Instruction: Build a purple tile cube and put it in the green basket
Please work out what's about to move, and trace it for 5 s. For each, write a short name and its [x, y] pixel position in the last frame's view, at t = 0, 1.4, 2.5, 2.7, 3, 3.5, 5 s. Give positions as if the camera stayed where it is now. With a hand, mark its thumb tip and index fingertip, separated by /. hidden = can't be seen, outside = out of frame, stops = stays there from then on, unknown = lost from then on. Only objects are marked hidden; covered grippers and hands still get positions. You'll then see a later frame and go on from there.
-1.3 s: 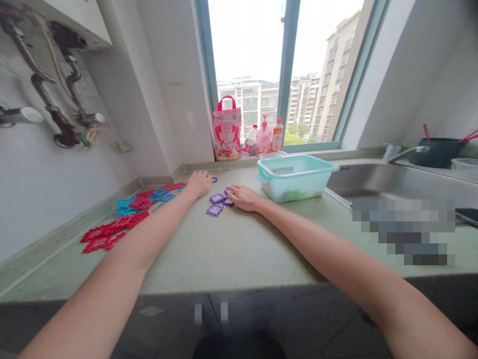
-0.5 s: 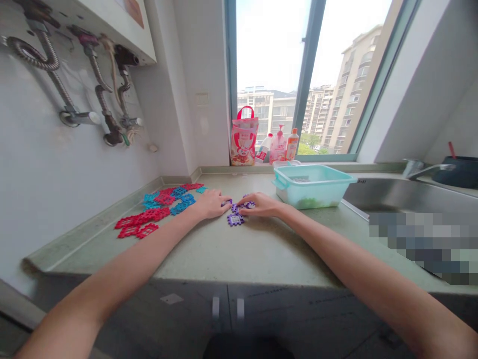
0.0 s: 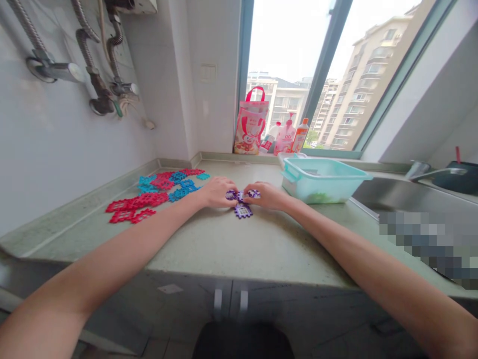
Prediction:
purple square tile: [254, 193] [254, 193] [254, 193] [256, 190] [257, 190] [254, 191] [242, 197]
right hand: [245, 199]/[244, 195] [252, 201]/[250, 196] [261, 192]/[251, 183] [260, 191]/[250, 184] [253, 192]/[253, 187] [256, 192]/[254, 188] [251, 199]/[248, 195]

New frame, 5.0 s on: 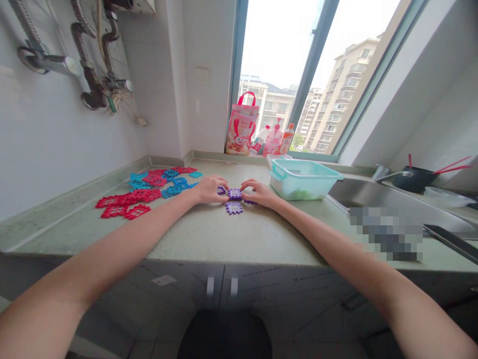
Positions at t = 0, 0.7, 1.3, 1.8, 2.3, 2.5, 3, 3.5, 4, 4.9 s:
purple square tile: hidden hidden [254, 193] [239, 176] [239, 184] [233, 196] [219, 212] [225, 193] [235, 178] [240, 179]
left hand: [228, 198]/[229, 192] [228, 197]/[229, 194] [228, 193]/[232, 183] [237, 178]/[235, 181] [241, 178]/[233, 171] [242, 181]/[236, 179] [214, 213]/[222, 205] [225, 191]/[214, 197] [236, 179]/[233, 185] [233, 193]/[233, 178]
right hand: [242, 196]/[239, 192] [242, 198]/[241, 195] [254, 199]/[256, 196] [245, 176]/[242, 173] [243, 191]/[239, 179] [243, 185]/[244, 180] [240, 190]/[236, 188] [235, 194]/[227, 179] [240, 181]/[238, 168] [238, 188]/[240, 174]

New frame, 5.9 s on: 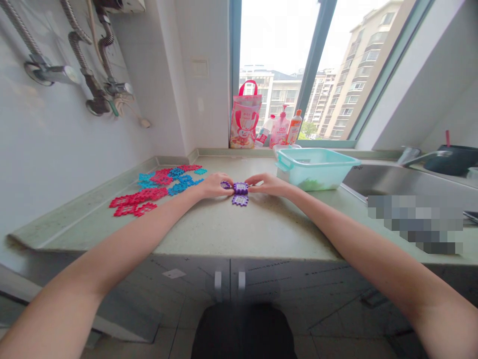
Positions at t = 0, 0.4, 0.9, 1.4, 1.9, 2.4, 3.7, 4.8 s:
purple square tile: [240, 200] [240, 200] [240, 200] [236, 203] [235, 202] [240, 185] stops
purple square tile: [226, 184] [226, 184] [226, 184] [226, 184] [223, 185] [220, 181] [234, 170] [223, 157]
left hand: [233, 192]/[234, 188] [235, 191]/[235, 186] [233, 191]/[235, 187] [220, 183]/[221, 179] [222, 186]/[220, 181] [221, 183]/[219, 187] [240, 172]/[236, 175] [219, 155]/[222, 161]
right hand: [247, 189]/[244, 186] [248, 191]/[245, 187] [248, 192]/[246, 189] [240, 209]/[239, 206] [240, 205]/[237, 198] [244, 188]/[243, 179] [238, 174]/[237, 161] [240, 177]/[238, 163]

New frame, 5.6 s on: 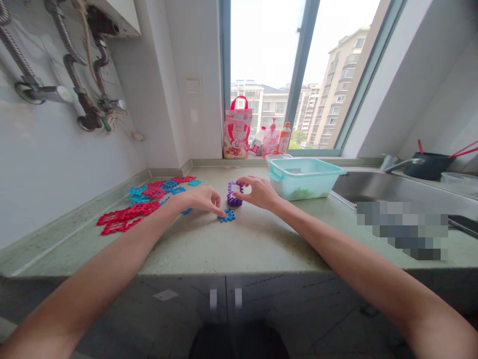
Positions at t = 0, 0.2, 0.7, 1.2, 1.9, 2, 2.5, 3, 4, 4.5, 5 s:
stack of purple tiles: [235, 199] [234, 199] [236, 199] [235, 198] [236, 198] [236, 199] [236, 198] [235, 199] [231, 199] [266, 158] [296, 169]
blue square tile: [227, 215] [214, 209] [212, 207] stops
left hand: [225, 214]/[216, 211] [214, 209]/[212, 203] [227, 205]/[228, 201] [230, 202]/[228, 195] [230, 199]/[229, 194] [230, 200]/[229, 195] [228, 205]/[228, 201] [228, 205]/[228, 202] [214, 189]/[210, 192] stops
right hand: [233, 193]/[236, 185] [233, 196]/[236, 188] [242, 205]/[242, 203] [244, 202]/[240, 192] [241, 201]/[238, 195] [242, 201]/[239, 195] [243, 203]/[239, 197] [243, 206]/[240, 200] [238, 209]/[235, 201] [266, 169]/[270, 167] unknown

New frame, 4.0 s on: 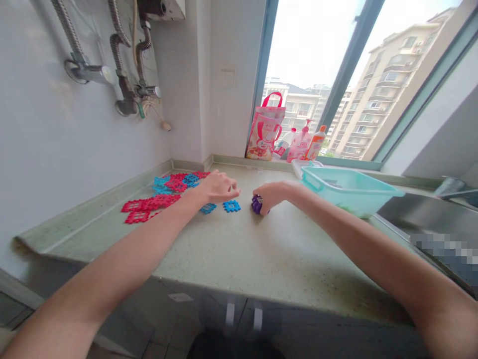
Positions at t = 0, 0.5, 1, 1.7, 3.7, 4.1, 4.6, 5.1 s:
stack of purple tiles: [257, 204] [303, 164] [340, 182] hidden hidden hidden hidden hidden
blue square tile: [232, 206] [232, 206] [232, 206] [232, 206] hidden [244, 204] [232, 185] [232, 185]
bunch of red tiles: [148, 207] [148, 207] [148, 207] [148, 207] [148, 207] [156, 210] [151, 217] [160, 223]
left hand: [239, 191]/[232, 193] [238, 192]/[232, 194] [238, 193]/[232, 194] [239, 189]/[230, 195] [246, 206]/[245, 203] [173, 203]/[181, 192] [160, 224]/[175, 205] [173, 241]/[182, 216]
right hand: [262, 217]/[258, 207] [300, 177]/[305, 175] unknown

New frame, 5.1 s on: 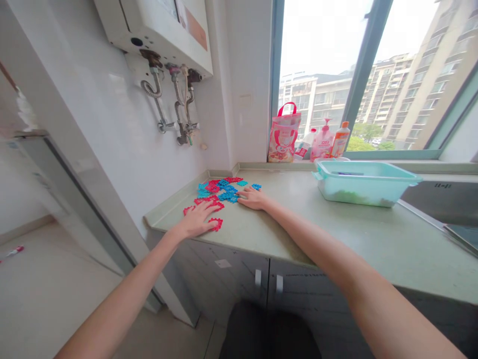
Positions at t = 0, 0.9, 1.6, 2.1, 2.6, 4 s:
bunch of red tiles: [207, 212] [219, 219] [255, 212] [271, 203] [280, 213] [284, 209]
left hand: [216, 223]/[220, 208] [231, 226]/[225, 208] [269, 221]/[262, 206] [253, 191]/[262, 188] [262, 198]/[265, 196] [262, 191]/[263, 188]
right hand: [237, 200]/[237, 194] [231, 202]/[227, 201] [259, 191]/[253, 196] [272, 219]/[268, 198] [269, 218]/[264, 202] [276, 208]/[272, 197]

